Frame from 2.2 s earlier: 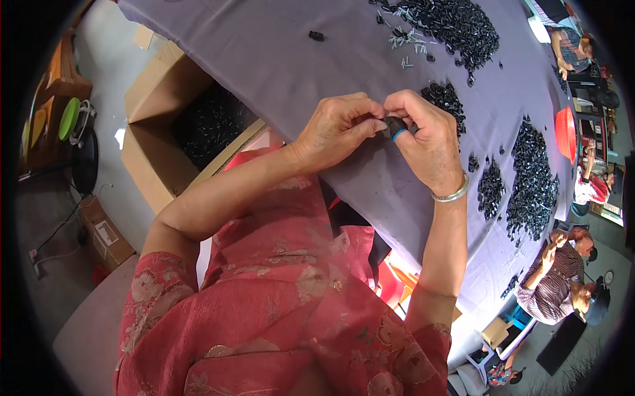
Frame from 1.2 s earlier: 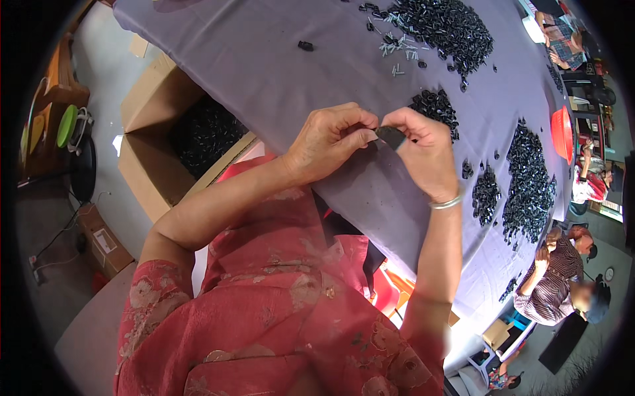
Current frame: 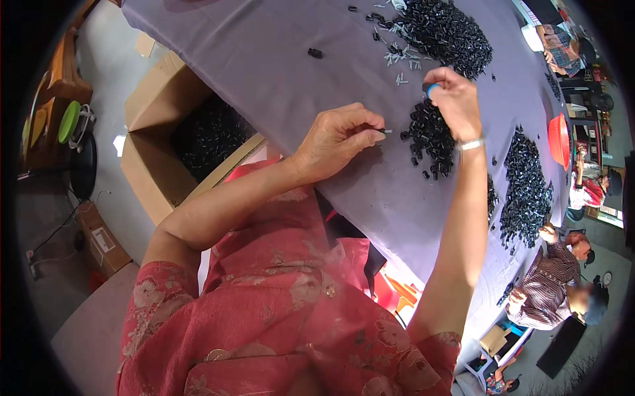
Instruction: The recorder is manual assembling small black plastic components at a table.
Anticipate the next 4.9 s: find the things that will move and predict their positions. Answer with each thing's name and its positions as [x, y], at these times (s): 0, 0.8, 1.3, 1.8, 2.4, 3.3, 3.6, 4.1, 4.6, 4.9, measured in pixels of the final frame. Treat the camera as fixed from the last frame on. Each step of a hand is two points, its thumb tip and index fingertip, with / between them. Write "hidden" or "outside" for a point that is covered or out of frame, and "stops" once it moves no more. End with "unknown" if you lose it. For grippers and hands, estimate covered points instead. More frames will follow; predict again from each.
small black plastic component: [380, 131] [379, 129] [378, 127] [376, 127] [366, 143] [368, 144] [365, 145] [360, 129] [339, 97] [325, 78]
left hand: [376, 135]/[380, 132] [376, 136]/[378, 128] [378, 133]/[378, 128] [374, 132]/[374, 126] [360, 147]/[378, 116] [358, 152]/[376, 109] [352, 152]/[376, 119] [356, 136]/[363, 125] [326, 77]/[331, 62] [357, 127]/[361, 119]
right hand: [430, 92]/[424, 79] [396, 129]/[396, 117] [390, 130]/[391, 118] [387, 130]/[385, 119] [381, 144]/[381, 141] [377, 152]/[375, 142] [376, 158]/[372, 146] [418, 135]/[417, 126] [491, 154]/[476, 162] [437, 159]/[435, 151]

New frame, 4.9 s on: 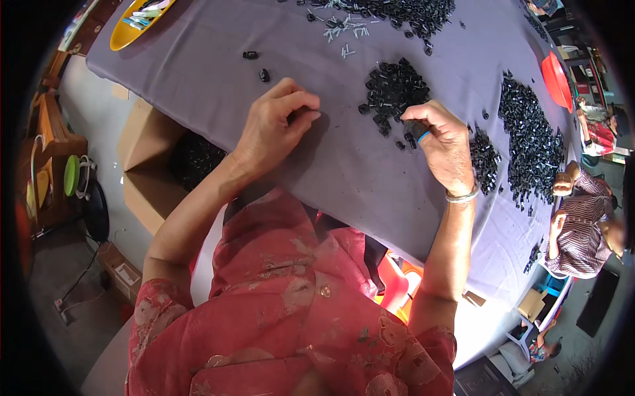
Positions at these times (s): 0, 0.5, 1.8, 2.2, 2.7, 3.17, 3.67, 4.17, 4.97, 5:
small grey pin: hidden hidden hidden [365, 59] [334, 98] [333, 104] [327, 109] [330, 100] stops
left hand: [313, 114]/[313, 105] [315, 108]/[303, 127] [321, 109]/[320, 97] [326, 112]/[326, 103] [325, 111]/[327, 97] [328, 117]/[326, 80] [322, 119]/[314, 64] [324, 112]/[324, 98] stops
right hand: [414, 126]/[407, 117] [399, 137]/[392, 127] [384, 53]/[366, 42] [380, 63]/[370, 57] [349, 98]/[339, 91] [348, 103]/[333, 85] [347, 105]/[324, 99] [421, 79]/[410, 65] [380, 117]/[370, 102] [379, 117]/[370, 102]

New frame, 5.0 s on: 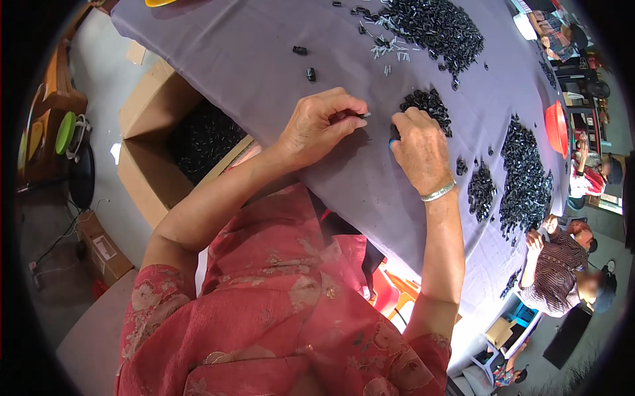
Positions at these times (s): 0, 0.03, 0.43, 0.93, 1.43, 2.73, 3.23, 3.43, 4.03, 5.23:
small black plastic component: [360, 116] [360, 115] [358, 115] [361, 115] [364, 119] [363, 130] [355, 135] [357, 139] [339, 110] [314, 71]
small black plastic cap: hidden hidden [399, 129] [394, 118] [381, 116] [368, 129] hidden hidden hidden hidden
left hand: [359, 122]/[362, 112] [359, 122]/[362, 112] [359, 121]/[361, 110] [360, 123]/[364, 111] [362, 125]/[365, 115] [361, 136]/[373, 99] [354, 143]/[375, 112] [351, 146]/[374, 114] [338, 117]/[349, 108] [373, 175]/[382, 148]
right hand: [402, 137]/[396, 122] [401, 137]/[396, 122] [408, 142]/[403, 122] [402, 128]/[397, 115] [389, 121]/[387, 110] [378, 131]/[373, 125] [368, 141]/[366, 134] [373, 149]/[367, 139] [438, 130]/[429, 124] [388, 173]/[388, 161]

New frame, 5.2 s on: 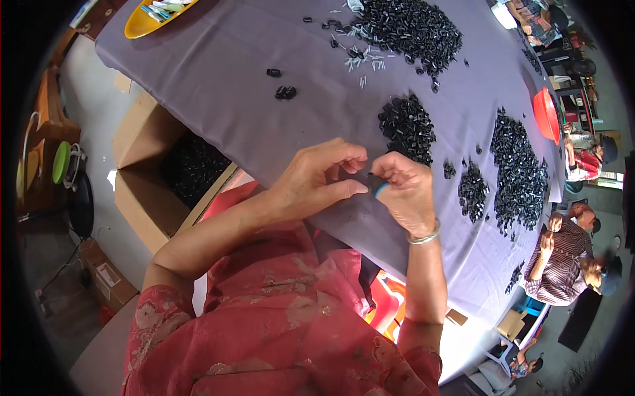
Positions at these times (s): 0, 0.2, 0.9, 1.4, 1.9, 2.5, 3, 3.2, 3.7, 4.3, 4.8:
small black plastic component: [370, 175] [351, 161] [341, 140] [340, 138] [340, 133] [343, 133] [343, 133] [340, 131] [337, 129] [337, 133] [339, 135]
small grey pin: hidden hidden hidden hidden [356, 114] [349, 129] [346, 130] stops
small black plastic cap: hidden hidden hidden hidden hidden hidden hidden hidden hidden [393, 153] [376, 142]
left hand: [357, 189]/[363, 162] [348, 175]/[350, 156] [340, 147]/[341, 136] [339, 143]/[341, 131] [340, 139]/[341, 128] [341, 141]/[339, 132] [339, 140]/[338, 132] [339, 139]/[338, 131] [334, 136]/[334, 132] [337, 139]/[336, 131] [338, 142]/[337, 134]
right hand: [374, 185]/[371, 174] [354, 164]/[353, 161] [375, 75]/[373, 77] [371, 81]/[376, 86] [360, 115]/[357, 109] [357, 125]/[358, 118] [349, 136]/[352, 124] [351, 130]/[352, 123] [346, 132]/[347, 127] [414, 162]/[402, 147] [396, 154]/[395, 143]

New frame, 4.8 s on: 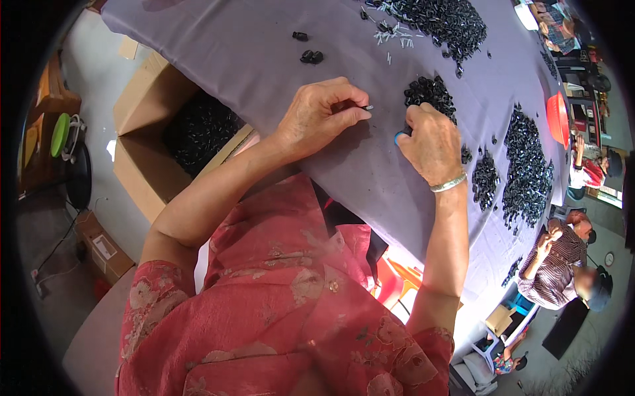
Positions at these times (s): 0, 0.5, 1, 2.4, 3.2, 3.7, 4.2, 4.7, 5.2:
small black plastic component: [364, 108] [367, 111] [368, 109] [369, 106] [359, 121] [356, 124] [346, 102] [316, 64] [318, 69]
small black plastic cap: [401, 119] [383, 104] [373, 108] [373, 104] hidden hidden hidden hidden hidden
left hand: [363, 114]/[362, 106] [366, 117]/[366, 109] [365, 118]/[364, 107] [364, 114]/[365, 100] [357, 134]/[375, 104] [344, 135]/[365, 107] [340, 107]/[346, 97] [319, 73]/[322, 55] [343, 110]/[348, 97]
right hand: [418, 134]/[417, 123] [387, 107]/[388, 97] [381, 114]/[378, 104] [383, 114]/[374, 101] [375, 130]/[363, 120] [368, 139]/[357, 128] [413, 104]/[407, 91] [462, 135]/[460, 119] [452, 142]/[452, 126]

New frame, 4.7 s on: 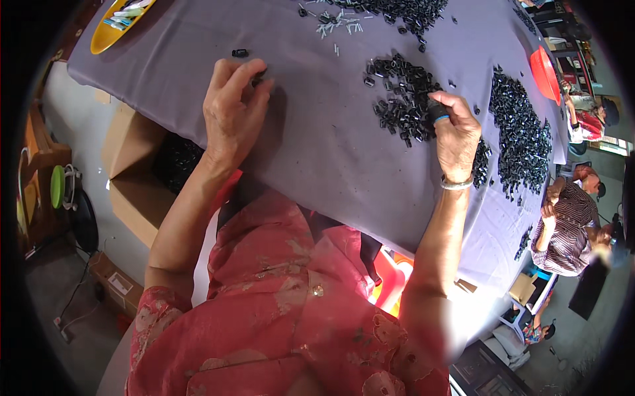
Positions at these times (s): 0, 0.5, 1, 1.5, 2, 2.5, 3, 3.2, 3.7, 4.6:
left hand: [267, 84]/[264, 66] [301, 115]/[302, 101] [299, 114]/[301, 101] [301, 115]/[302, 104] [299, 113]/[300, 101] [300, 111]/[303, 102] [304, 112]/[305, 103] [302, 114]/[307, 103] [336, 151]/[337, 137] [331, 147]/[339, 138]
right hand: [437, 111]/[430, 95] [428, 120]/[423, 103] [427, 116]/[421, 105] [449, 118]/[453, 110] [421, 140]/[410, 125] [421, 131]/[419, 118] [408, 136]/[405, 119] [401, 135]/[394, 122] [346, 163]/[344, 153] [408, 128]/[403, 116]

